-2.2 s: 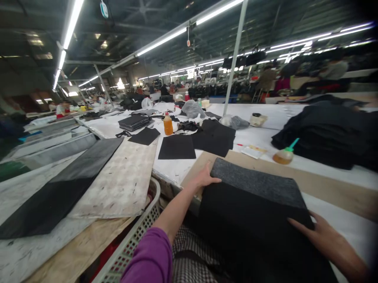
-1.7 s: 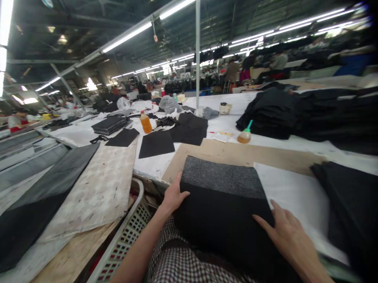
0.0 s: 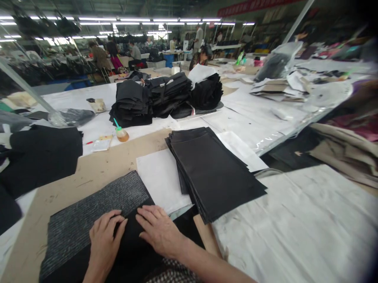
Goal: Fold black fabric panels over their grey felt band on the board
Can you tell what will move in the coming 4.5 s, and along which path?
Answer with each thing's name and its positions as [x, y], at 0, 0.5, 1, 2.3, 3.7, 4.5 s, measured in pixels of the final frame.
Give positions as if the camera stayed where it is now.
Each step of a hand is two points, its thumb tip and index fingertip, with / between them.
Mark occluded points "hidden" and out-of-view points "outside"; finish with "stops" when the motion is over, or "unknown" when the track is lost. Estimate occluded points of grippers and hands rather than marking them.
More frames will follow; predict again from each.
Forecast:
stack of black fabric panels: [214, 171] [206, 170] [213, 172] [274, 229] stops
black fabric panel: [130, 248] [140, 229] [138, 231] [119, 254] [107, 253] [115, 246]
left hand: [123, 222]/[123, 220] [124, 222]/[123, 212] [126, 221]/[125, 215] [128, 216]/[129, 213] [114, 227]/[115, 212] [125, 216]/[132, 209]
right hand: [140, 239]/[133, 219] [221, 155]/[232, 150] [220, 156]/[222, 153] [222, 192]/[219, 187] [135, 212]/[136, 214] [142, 201]/[139, 204]

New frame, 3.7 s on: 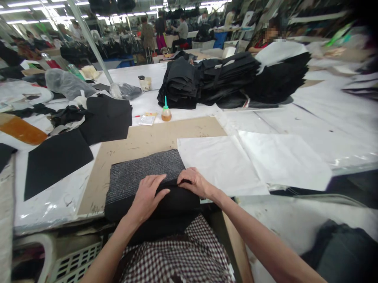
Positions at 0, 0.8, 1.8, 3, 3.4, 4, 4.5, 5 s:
black fabric panel: [157, 206] [162, 203] [159, 209] [147, 211] [143, 209] stops
left hand: [164, 189]/[164, 177] [169, 184]/[175, 181] [168, 188]/[173, 182] [129, 201]/[137, 194] [128, 204]/[137, 196] [110, 208]/[120, 201] [106, 211]/[114, 201] [100, 217]/[109, 205]
right hand: [180, 184]/[179, 185] [187, 177]/[182, 178] [181, 191]/[174, 180] [161, 199]/[151, 188] [148, 201]/[141, 191] [139, 205]/[129, 196] [122, 210]/[117, 200] [122, 210]/[113, 201]

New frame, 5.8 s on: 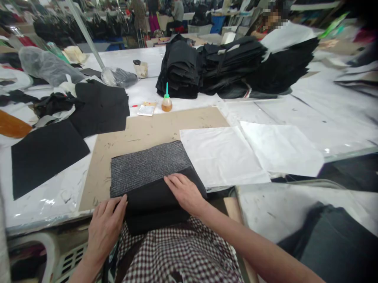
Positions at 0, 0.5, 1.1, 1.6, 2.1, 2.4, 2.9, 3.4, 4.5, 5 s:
black fabric panel: [159, 203] [163, 199] [167, 200] [167, 199] [167, 197] [169, 199] [165, 201] [167, 209] [247, 152] [247, 152]
left hand: [125, 207]/[127, 195] [153, 192]/[154, 182] [173, 176]/[175, 173] [176, 177]/[176, 173] [164, 191]/[166, 181] [173, 193]/[171, 178] [150, 198]/[147, 188] [146, 205]/[147, 196] [166, 184]/[168, 184] [171, 178]/[172, 168]
right hand: [173, 189]/[164, 178] [187, 185]/[182, 178] [186, 191]/[179, 184] [187, 190]/[181, 182] [187, 181]/[183, 171] [184, 185]/[180, 171] [188, 183]/[187, 174] [175, 192]/[175, 190] [196, 173]/[188, 164] [187, 172]/[185, 167]

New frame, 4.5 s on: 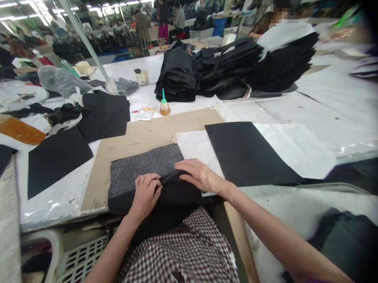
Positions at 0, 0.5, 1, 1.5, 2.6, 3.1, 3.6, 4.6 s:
black fabric panel: [162, 203] [163, 197] [164, 196] [166, 195] [156, 203] [150, 203] [148, 202] [147, 203]
left hand: [160, 186]/[161, 186] [165, 180]/[166, 170] [167, 177]/[171, 174] [165, 179]/[173, 176] [144, 189]/[151, 184] [136, 191]/[143, 185] [124, 198]/[134, 191] [106, 206]/[117, 198]
right hand: [186, 175]/[179, 166] [180, 175]/[179, 170] [187, 169]/[184, 170] [188, 172]/[183, 173] [177, 186]/[167, 176] [157, 192]/[149, 183] [150, 192]/[143, 185] [140, 199]/[127, 191]

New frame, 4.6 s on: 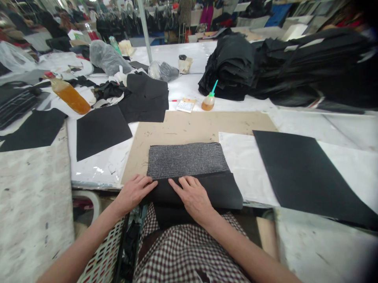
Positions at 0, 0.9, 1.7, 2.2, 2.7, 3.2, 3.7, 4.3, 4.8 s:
black fabric panel: [189, 197] [200, 200] [197, 198] [192, 198] [194, 198] [196, 204] [284, 186] [293, 178] [319, 180]
black fabric panel: hidden hidden hidden hidden hidden hidden [189, 204] [189, 204] [202, 197]
left hand: [148, 188]/[158, 183] [165, 191]/[169, 183] [157, 191]/[158, 184] [166, 192]/[170, 183] [170, 188]/[166, 183] [167, 190]/[165, 188] [165, 181]/[161, 172] [195, 182]/[191, 168] [204, 178]/[204, 175]
right hand: [181, 191]/[170, 180] [183, 190]/[174, 180] [181, 191]/[172, 180] [208, 188]/[200, 177] [228, 180]/[218, 173] [210, 187]/[208, 189] [343, 173]/[325, 175] [362, 183]/[354, 187] [287, 174]/[276, 167]

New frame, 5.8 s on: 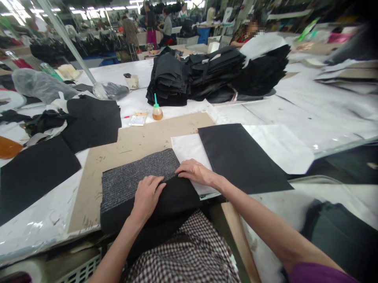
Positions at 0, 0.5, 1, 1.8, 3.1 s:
black fabric panel: [159, 208] [161, 207] [161, 208] [156, 212] [150, 213]
left hand: [162, 185]/[163, 179] [163, 186]/[170, 182] [164, 188]/[170, 182] [141, 198]/[149, 191] [122, 208]/[131, 199]
right hand: [179, 176]/[176, 174] [182, 176]/[179, 177] [189, 175]/[185, 176] [176, 190]/[164, 181] [138, 207]/[130, 199]

